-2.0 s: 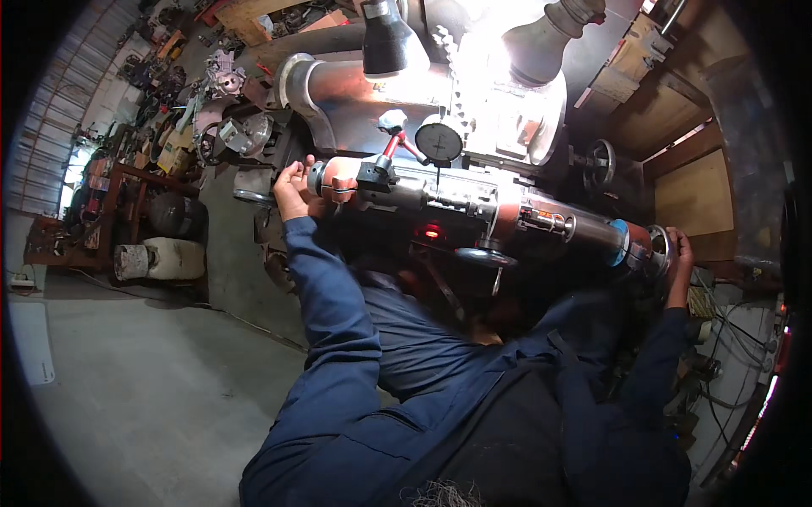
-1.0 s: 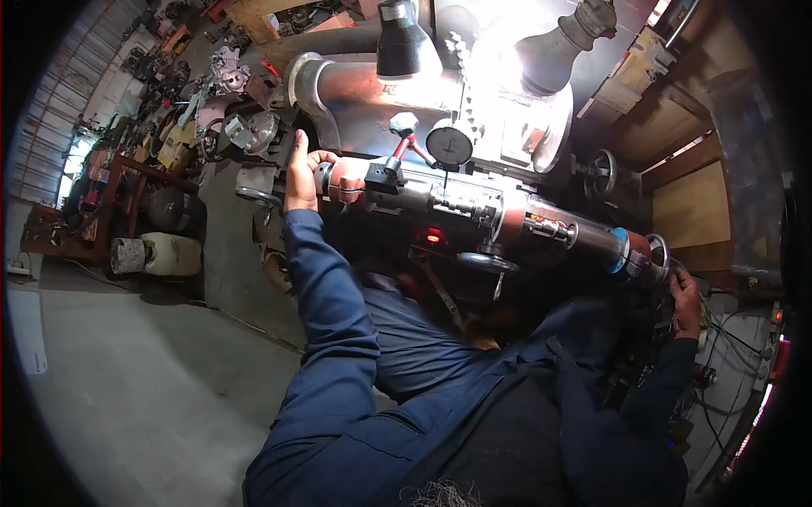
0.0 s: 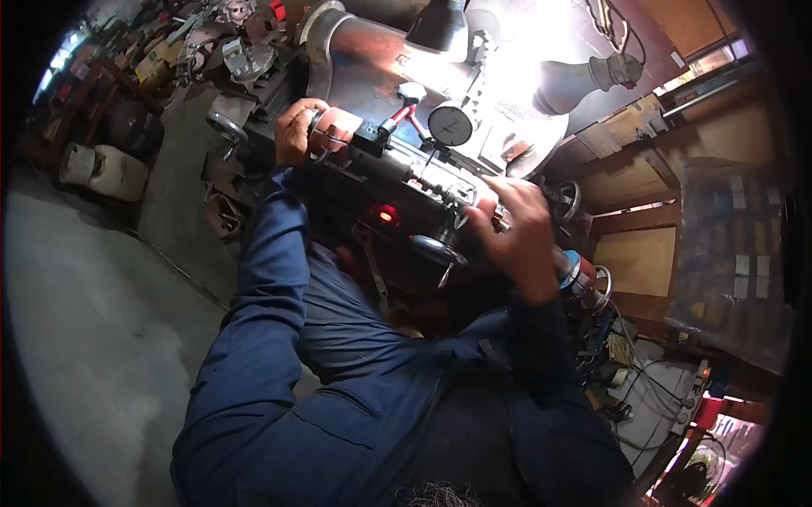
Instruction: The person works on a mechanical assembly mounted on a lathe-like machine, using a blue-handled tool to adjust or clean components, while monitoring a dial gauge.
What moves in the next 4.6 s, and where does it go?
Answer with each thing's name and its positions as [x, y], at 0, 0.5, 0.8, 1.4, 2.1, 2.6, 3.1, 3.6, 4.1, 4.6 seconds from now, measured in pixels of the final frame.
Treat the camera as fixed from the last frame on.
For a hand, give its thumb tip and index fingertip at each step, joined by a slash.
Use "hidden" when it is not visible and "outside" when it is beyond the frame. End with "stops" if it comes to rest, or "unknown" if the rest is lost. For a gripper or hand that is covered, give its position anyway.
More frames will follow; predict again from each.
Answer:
left hand: [308, 112]/[321, 111] [414, 188]/[409, 159] [415, 184]/[413, 157] [291, 111]/[305, 97] [308, 107]/[320, 99] [282, 96]/[287, 97] [279, 104]/[283, 106] [325, 89]/[337, 118] [314, 109]/[318, 110] [407, 181]/[409, 155]
right hand: [477, 210]/[494, 184] [445, 200]/[453, 182] [448, 201]/[456, 185] [451, 203]/[455, 177] [574, 230]/[592, 202] [596, 304]/[596, 297] [611, 306]/[607, 301] [596, 304]/[594, 303] [443, 202]/[456, 176] [445, 200]/[451, 186]

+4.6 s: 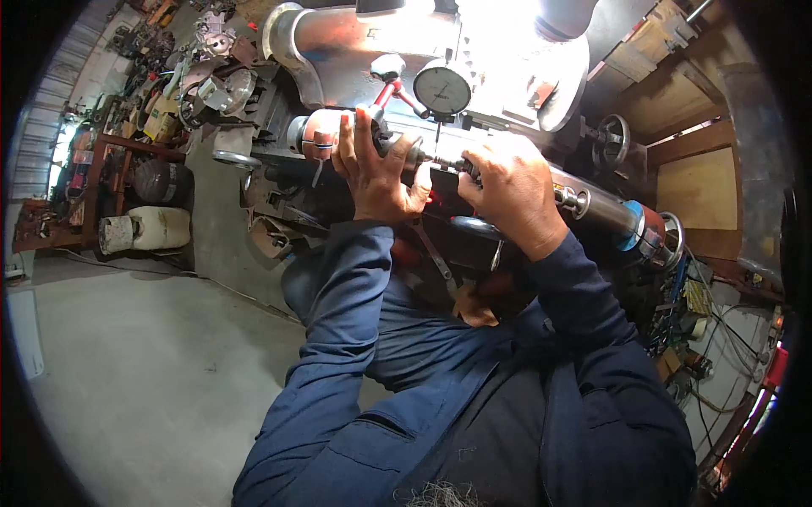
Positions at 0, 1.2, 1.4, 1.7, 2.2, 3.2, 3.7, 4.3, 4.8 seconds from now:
left hand: [423, 163]/[415, 135] [295, 124]/[298, 128] [299, 115]/[310, 111] [266, 115]/[281, 112] [271, 117]/[285, 115] [272, 80]/[322, 114] [310, 89]/[331, 122] [312, 105]/[325, 118] [297, 125]/[298, 117]
right hand: [469, 175]/[473, 156] [686, 232]/[684, 222] [660, 260]/[659, 251] [655, 263]/[656, 252] [682, 255]/[677, 251] [665, 271]/[661, 265] [687, 229]/[678, 228] [700, 197]/[701, 191] [472, 178]/[481, 150]

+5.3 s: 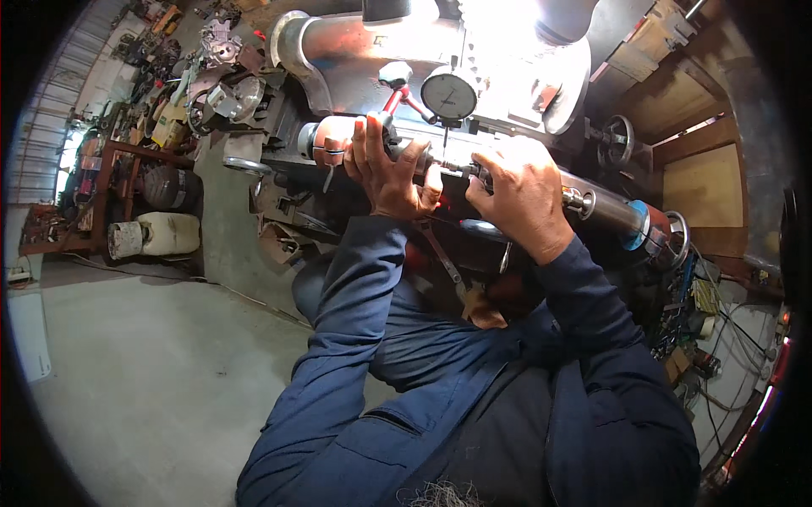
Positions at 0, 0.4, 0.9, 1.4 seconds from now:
left hand: [436, 166]/[425, 139] [434, 162]/[424, 141] [313, 116]/[327, 117] [289, 130]/[295, 103]
right hand: [480, 182]/[482, 160] [481, 182]/[482, 158] [487, 183]/[492, 140] [696, 224]/[694, 211]

